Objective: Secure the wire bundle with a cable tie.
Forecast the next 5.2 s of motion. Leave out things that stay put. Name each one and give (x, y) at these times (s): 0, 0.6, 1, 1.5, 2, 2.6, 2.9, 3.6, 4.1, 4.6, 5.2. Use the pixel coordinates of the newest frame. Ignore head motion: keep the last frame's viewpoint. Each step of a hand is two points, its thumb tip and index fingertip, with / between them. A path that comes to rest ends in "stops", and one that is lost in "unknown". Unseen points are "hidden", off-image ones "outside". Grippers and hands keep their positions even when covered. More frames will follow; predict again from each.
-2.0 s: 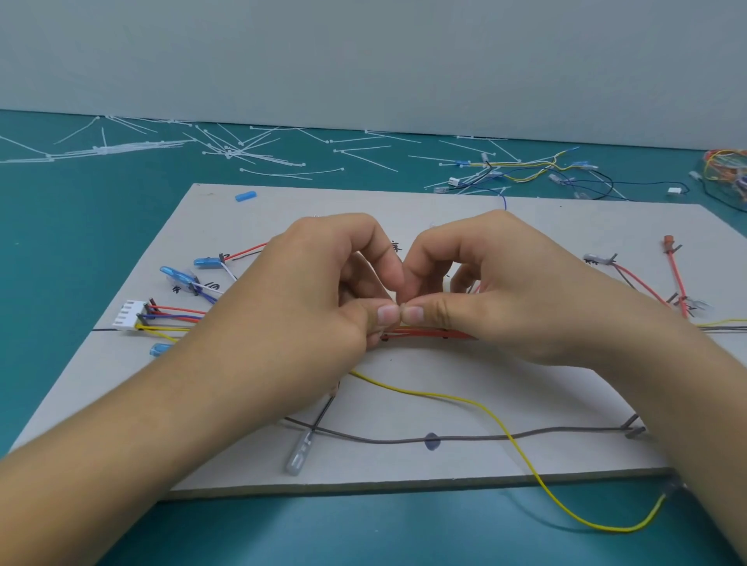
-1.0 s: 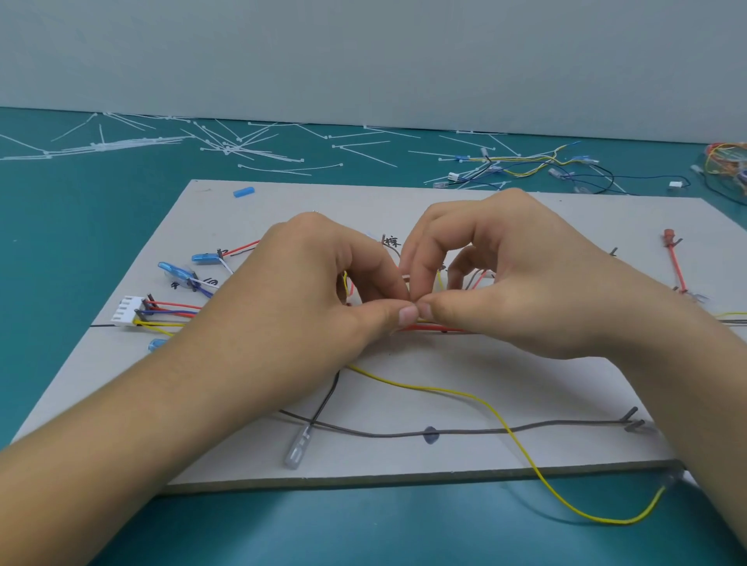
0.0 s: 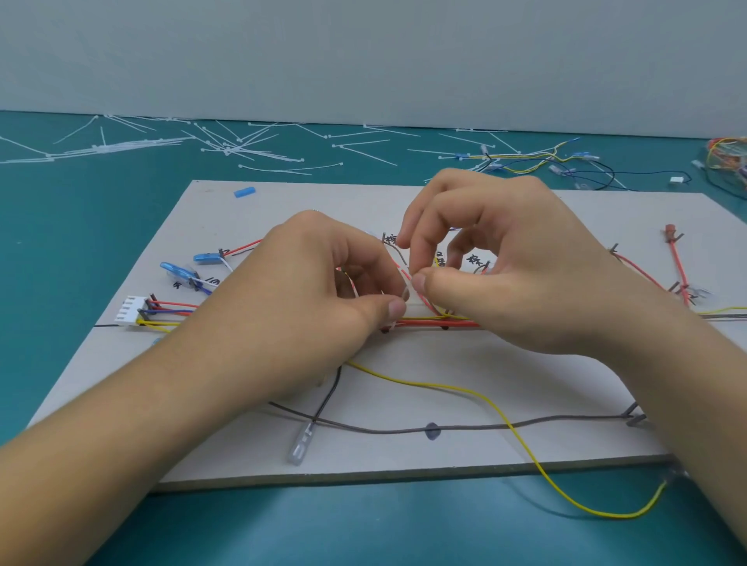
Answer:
white cable tie: (406, 292) (401, 292) (393, 293) (398, 292) (406, 286) (413, 274) (414, 273) (419, 267) (414, 273) (405, 276) (367, 282)
multicolored wire bundle: (418, 323) (418, 323) (418, 323) (418, 323) (418, 323) (418, 323) (418, 323) (418, 323) (422, 323) (423, 321) (393, 326)
gray cardboard assembly board: (430, 344) (430, 344) (430, 344) (430, 344) (430, 344) (430, 344) (430, 344) (430, 344) (430, 344) (432, 345) (401, 350)
left hand: (398, 303)/(399, 314) (400, 287)/(395, 304) (395, 291)/(390, 307) (393, 297)/(391, 318) (405, 309)/(398, 319) (402, 305)/(391, 315) (394, 304)/(383, 316) (403, 311)/(388, 318) (402, 311)/(408, 306) (400, 308)/(383, 319) (358, 316)/(346, 326)
right hand: (425, 279)/(420, 285) (413, 269)/(412, 271) (409, 275)/(408, 275) (418, 266)/(416, 269) (423, 257)/(420, 257) (435, 238)/(435, 238) (438, 232)/(440, 234) (443, 221)/(447, 235) (450, 286)/(447, 302) (459, 309)/(463, 320) (428, 311)/(426, 321)

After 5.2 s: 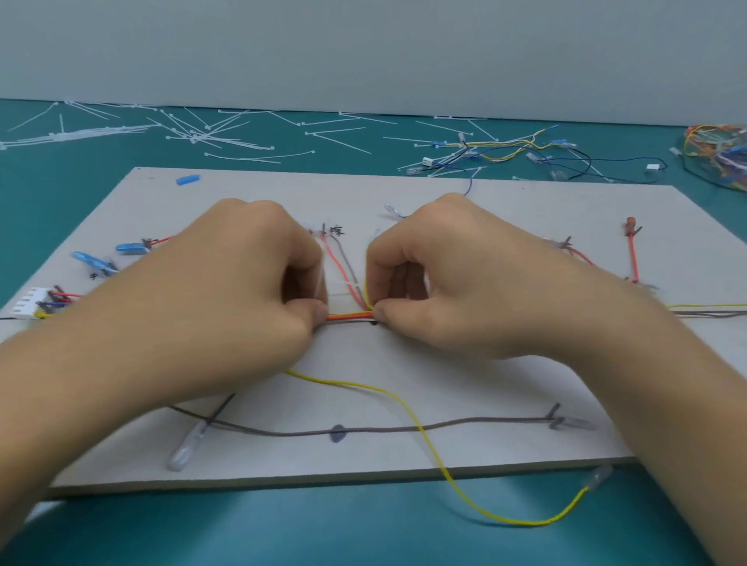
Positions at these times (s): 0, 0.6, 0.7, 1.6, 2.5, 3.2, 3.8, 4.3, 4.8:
white cable tie: hidden hidden hidden hidden (433, 143) (395, 237) (382, 247) (373, 261) (375, 261)
multicolored wire bundle: (348, 316) (351, 318) (351, 318) (363, 315) stops
left hand: (317, 307)/(301, 316) (342, 315)/(345, 310) (343, 320)/(361, 315) (349, 308)/(356, 316) (348, 303)/(357, 307) (374, 273)/(374, 287) (378, 286)/(354, 306) (370, 278)/(354, 306) (372, 281)/(361, 310)
right hand: (388, 300)/(385, 311) (400, 259)/(397, 274) (407, 252)/(396, 266) (467, 154)/(449, 162) (411, 113)/(410, 113) (420, 191)/(413, 188) (406, 204)/(397, 206) (405, 216)/(384, 197) (405, 216)/(396, 207)

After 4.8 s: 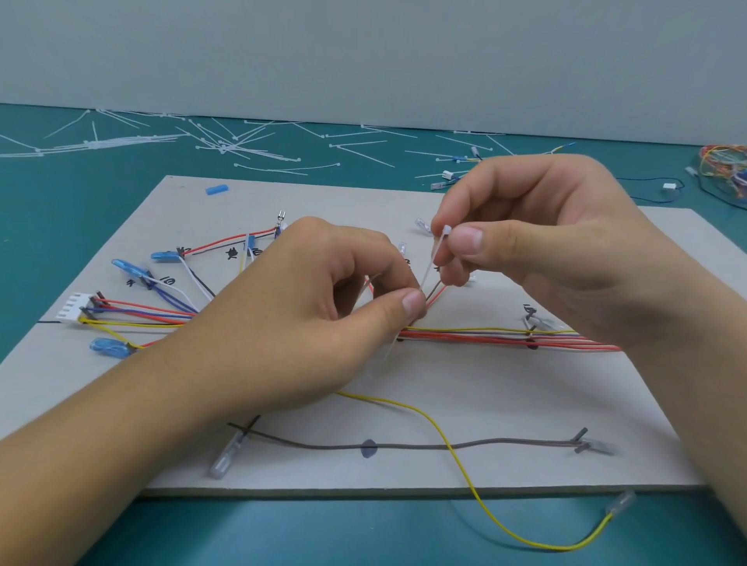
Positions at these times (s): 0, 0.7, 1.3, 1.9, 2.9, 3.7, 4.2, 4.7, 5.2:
white cable tie: (423, 281) (434, 245) (443, 244) (423, 270) (409, 284) (404, 301) (404, 309) stops
multicolored wire bundle: (409, 334) (409, 334) (409, 334) (376, 340) (381, 336) (396, 337) stops
left hand: (419, 301)/(407, 328) (382, 273)/(371, 291) (342, 288)/(366, 302) (372, 326)/(362, 331) (371, 322)/(354, 324) (407, 359)/(389, 314) (410, 369)/(400, 358) (405, 402)/(407, 359) (386, 365)/(397, 367)
right hand: (454, 240)/(445, 231) (463, 209)/(458, 208) (466, 212)/(460, 214) (456, 223)/(450, 226) (430, 247)/(426, 250) (410, 280)/(405, 284) stops

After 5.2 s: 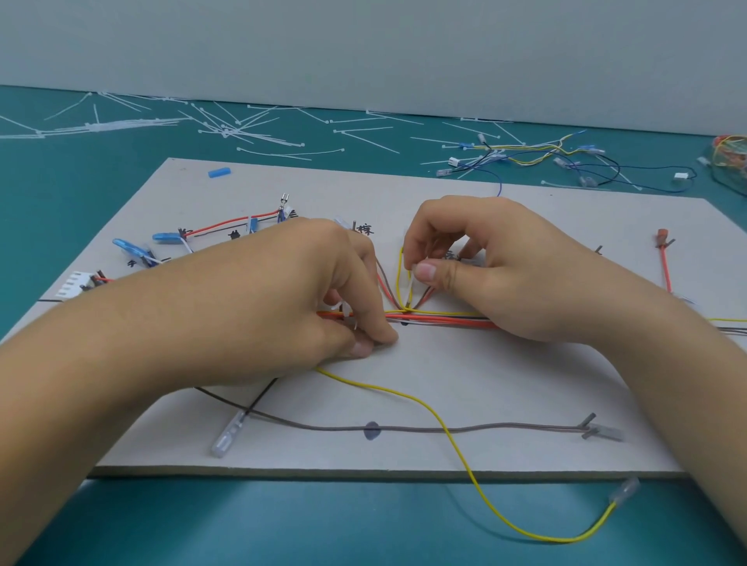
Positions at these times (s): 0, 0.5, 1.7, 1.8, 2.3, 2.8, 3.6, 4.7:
left hand: (390, 348)/(401, 350) (376, 324)/(363, 339) (408, 387)/(408, 347) (406, 382)/(407, 347) (389, 357)/(404, 348) (380, 330)/(388, 342) (381, 311)/(393, 317) (415, 303)/(400, 250)
right hand: (420, 264)/(416, 267) (421, 260)/(416, 264) (422, 261)/(419, 264) (421, 261)/(418, 264) (420, 262)/(418, 265) (421, 262)/(418, 264) (422, 261)/(421, 265) (423, 279)/(415, 283)

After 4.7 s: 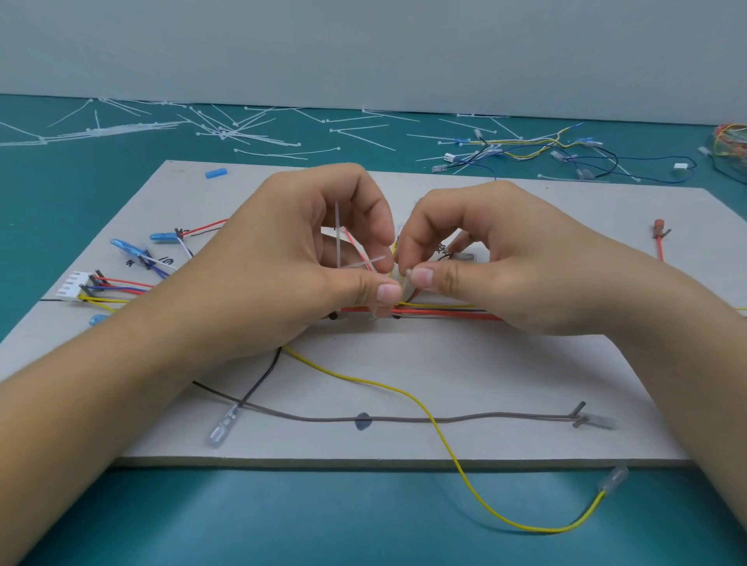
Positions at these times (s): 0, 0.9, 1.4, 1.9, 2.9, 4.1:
left hand: (404, 295)/(389, 243) (403, 302)/(368, 257) (398, 306)/(354, 261) (397, 294)/(355, 265) (392, 287)/(379, 298) (396, 281)/(387, 291)
right hand: (412, 272)/(405, 277) (404, 284)/(398, 286) (398, 294)/(394, 293) (405, 285)/(401, 291) (407, 280)/(403, 285) (417, 274)/(410, 281)

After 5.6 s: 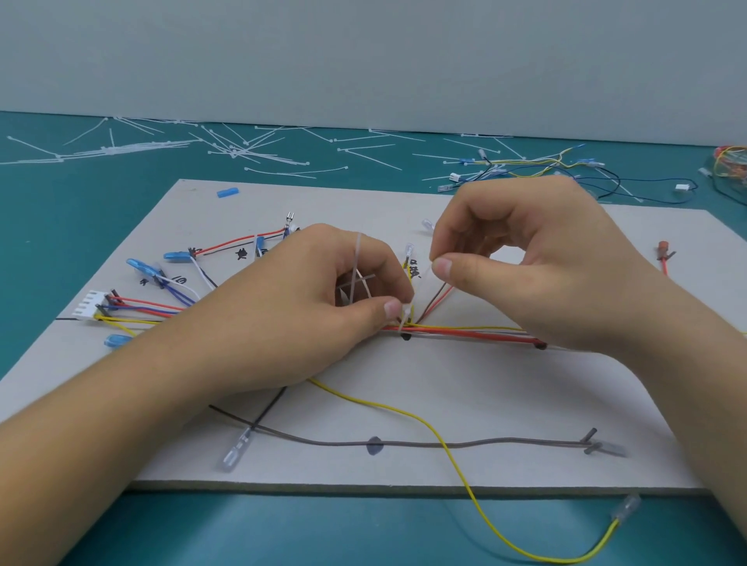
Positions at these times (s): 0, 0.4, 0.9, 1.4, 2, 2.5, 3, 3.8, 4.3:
white cable tie: (417, 292) (417, 290) (419, 291) (420, 281) (420, 284) (418, 277) (422, 275) (418, 280) (416, 281)
left hand: (403, 301)/(409, 304) (410, 311)/(407, 316) (403, 313)/(397, 321) (408, 315)/(405, 320) (409, 320)/(397, 327) stops
right hand: (444, 266)/(444, 269) (441, 266)/(438, 269) (443, 263)/(440, 267) (443, 253)/(442, 259) (445, 260)/(442, 263) (414, 289)/(423, 300) (419, 287)/(433, 301) (425, 296)/(440, 306) (468, 287)/(472, 286)

